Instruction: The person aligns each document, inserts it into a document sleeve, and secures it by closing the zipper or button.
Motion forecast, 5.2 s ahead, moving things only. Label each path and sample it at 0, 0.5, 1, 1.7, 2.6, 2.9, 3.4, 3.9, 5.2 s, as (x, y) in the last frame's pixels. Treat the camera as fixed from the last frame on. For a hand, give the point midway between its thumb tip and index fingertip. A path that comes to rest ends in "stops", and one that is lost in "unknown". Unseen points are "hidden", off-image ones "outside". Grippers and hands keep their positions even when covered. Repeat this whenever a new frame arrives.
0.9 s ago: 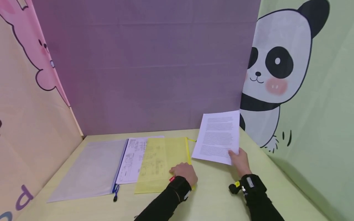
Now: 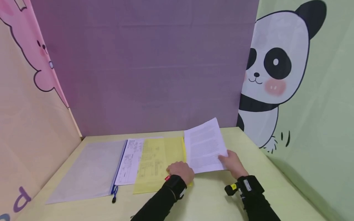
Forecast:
white printed text sheet: (205, 146) (203, 153) (202, 154) (198, 156) (194, 158) (194, 158) (192, 158) (187, 158) (184, 158)
right hand: (220, 154) (220, 158) (218, 159) (214, 161) (211, 164) (215, 165) (213, 166) (209, 166) (209, 167)

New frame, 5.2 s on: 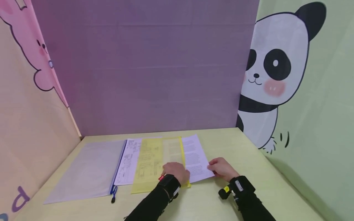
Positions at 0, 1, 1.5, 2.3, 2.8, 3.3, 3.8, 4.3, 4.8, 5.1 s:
white printed text sheet: (184, 158) (176, 159) (176, 160) (174, 159) (170, 160) (169, 160) (167, 160) (164, 161) (162, 161) (160, 161)
right hand: (208, 167) (200, 168) (199, 168) (198, 166) (194, 167) (193, 168) (192, 167) (188, 167) (185, 166) (184, 166)

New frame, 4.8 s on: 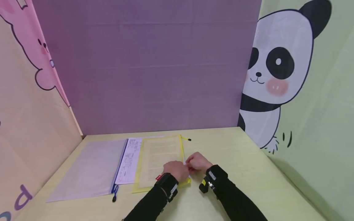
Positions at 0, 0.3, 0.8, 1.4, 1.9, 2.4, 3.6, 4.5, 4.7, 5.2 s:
white printed text sheet: (163, 160) (161, 160) (160, 160) (163, 161) (169, 161) (176, 162) stops
yellow zippered document sleeve: (161, 163) (160, 162) (160, 162) (163, 162) (169, 162) (176, 164) stops
left hand: (183, 172) (183, 172) (183, 170) (184, 173) (185, 181) stops
right hand: (186, 166) (185, 165) (185, 166) (199, 157) (211, 151) (217, 153) (221, 155) (219, 156) (220, 157) (217, 160)

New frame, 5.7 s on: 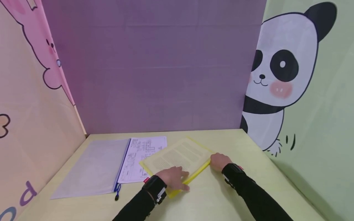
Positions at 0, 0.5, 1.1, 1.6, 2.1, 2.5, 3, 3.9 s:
left hand: (189, 180) (177, 178) unknown
right hand: (214, 163) (214, 163) (214, 162) (209, 167) (207, 169) (205, 171) (201, 176) (197, 180)

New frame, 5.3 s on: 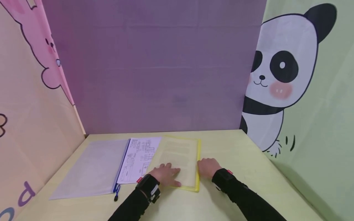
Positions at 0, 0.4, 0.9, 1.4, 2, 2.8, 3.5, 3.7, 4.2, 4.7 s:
right hand: (203, 168) (203, 165) (202, 165) (203, 169) (203, 172) (203, 174) (203, 176) (203, 177) (204, 180) (205, 182)

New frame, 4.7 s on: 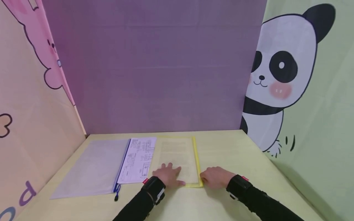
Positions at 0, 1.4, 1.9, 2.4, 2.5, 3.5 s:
white printed text sheet: (175, 160) (175, 160) (175, 160) (176, 160) (179, 160) (208, 157)
yellow zippered document sleeve: (175, 161) (175, 161) (175, 161) (176, 160) (179, 161) (209, 158)
left hand: (184, 175) (184, 175) (182, 175) (176, 178) (174, 179) (128, 158)
right hand: (205, 181) (206, 181) (194, 174) (182, 172) (182, 171) (214, 167)

